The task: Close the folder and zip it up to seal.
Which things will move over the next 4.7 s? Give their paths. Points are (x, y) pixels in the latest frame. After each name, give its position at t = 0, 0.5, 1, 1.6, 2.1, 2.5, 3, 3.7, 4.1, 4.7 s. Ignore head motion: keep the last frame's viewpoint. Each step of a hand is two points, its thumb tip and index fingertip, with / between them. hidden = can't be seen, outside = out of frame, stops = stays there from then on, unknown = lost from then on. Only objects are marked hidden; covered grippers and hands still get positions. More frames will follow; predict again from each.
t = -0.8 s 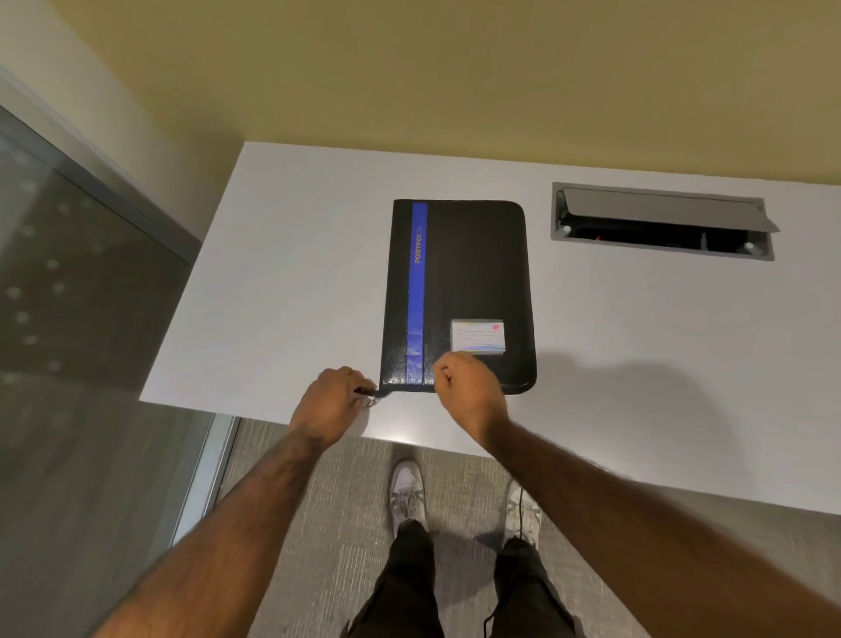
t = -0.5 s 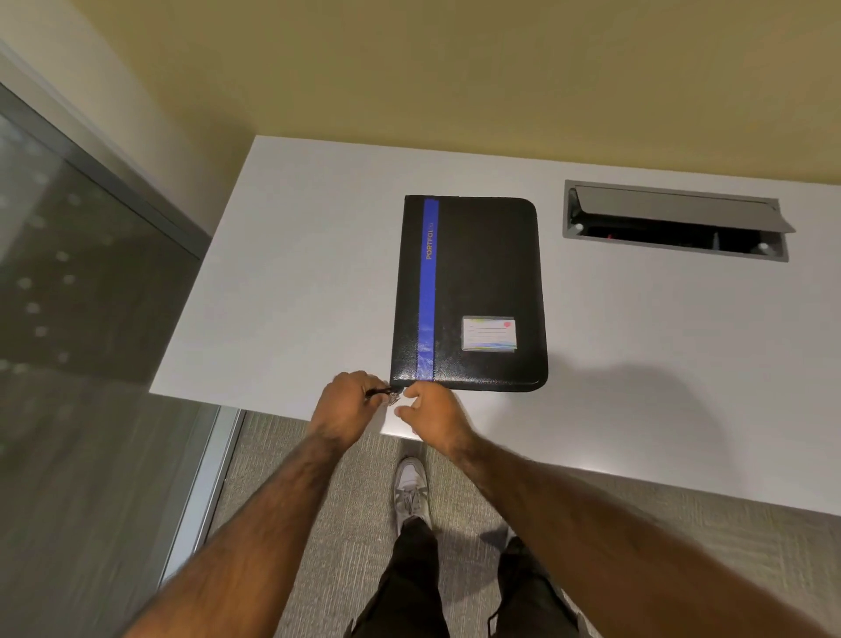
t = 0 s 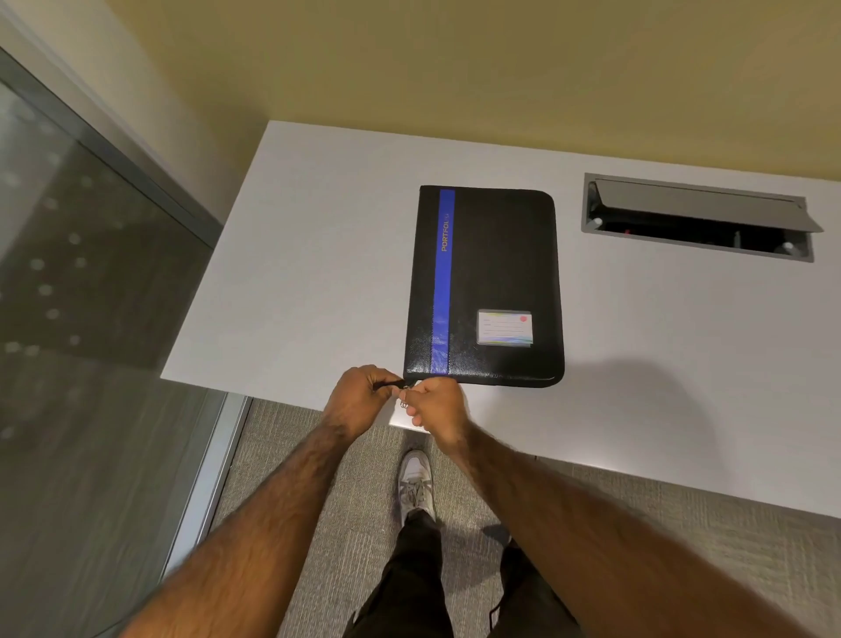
black zip portfolio folder with blue stripe: (485, 283) (486, 283) (489, 283) (486, 286) (482, 295) (482, 297) (482, 300) (499, 318) (486, 325) (488, 326)
left hand: (394, 391)/(404, 386) (387, 386)/(399, 383) (384, 382)/(395, 377) (368, 387)/(383, 385) (540, 413)/(534, 351) (531, 390)/(526, 348) (529, 402)/(528, 363) (541, 411)/(538, 376) (582, 276)/(584, 255) (581, 274)/(590, 245)
right hand: (397, 392)/(407, 404) (423, 387)/(425, 389) (465, 393)/(472, 385) (550, 393)/(552, 399) (552, 390)/(552, 387) (565, 385)/(563, 389) (562, 323)/(570, 302) (589, 291)/(594, 280) (568, 305)/(569, 304) (572, 290)/(574, 293)

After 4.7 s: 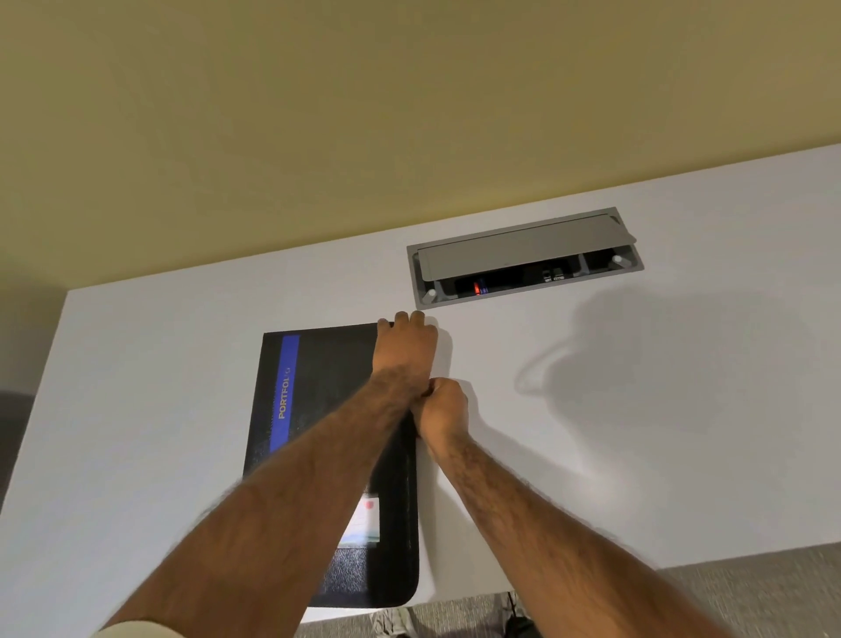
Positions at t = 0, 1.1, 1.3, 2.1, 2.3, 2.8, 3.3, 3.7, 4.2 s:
black zip portfolio folder with blue stripe: (342, 454) (337, 454) (336, 456) (336, 461) (330, 457) (315, 367) (323, 345) (324, 344) (321, 338)
left hand: (420, 362)/(421, 328) (284, 325)/(270, 324) (253, 331)/(235, 334) (265, 462)/(266, 451) (264, 456)/(263, 435) (246, 375)/(250, 356) (256, 349)/(258, 337) (259, 346)/(262, 334) (286, 372)/(261, 351)
right hand: (414, 386)/(411, 393) (416, 399)/(415, 409) (414, 398)/(414, 405) (403, 465)/(404, 447) (411, 470)/(403, 438) (388, 362)/(393, 341) (394, 332)/(394, 316) (391, 328)/(392, 314) (376, 349)/(392, 325)

